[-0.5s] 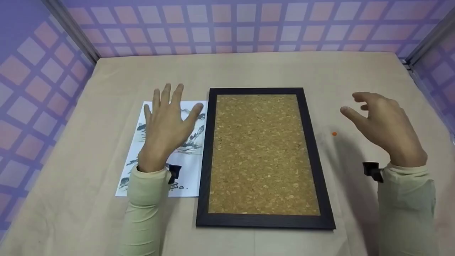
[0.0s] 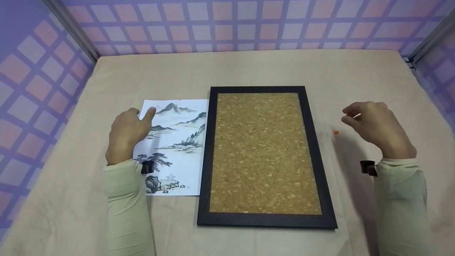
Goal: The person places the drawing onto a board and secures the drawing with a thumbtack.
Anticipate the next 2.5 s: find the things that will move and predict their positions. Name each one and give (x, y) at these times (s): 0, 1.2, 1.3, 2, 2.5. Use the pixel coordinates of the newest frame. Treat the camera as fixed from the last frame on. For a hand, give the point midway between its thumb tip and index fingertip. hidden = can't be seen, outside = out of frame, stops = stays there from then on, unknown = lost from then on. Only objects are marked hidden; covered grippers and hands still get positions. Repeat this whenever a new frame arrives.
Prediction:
ink landscape drawing: (168, 144) (168, 143) (164, 141) (140, 90) (139, 94)
left hand: (146, 108) (133, 133) (130, 128) (96, 90) (98, 79)
right hand: (338, 114) (331, 131) (331, 133) (333, 118) (284, 87)

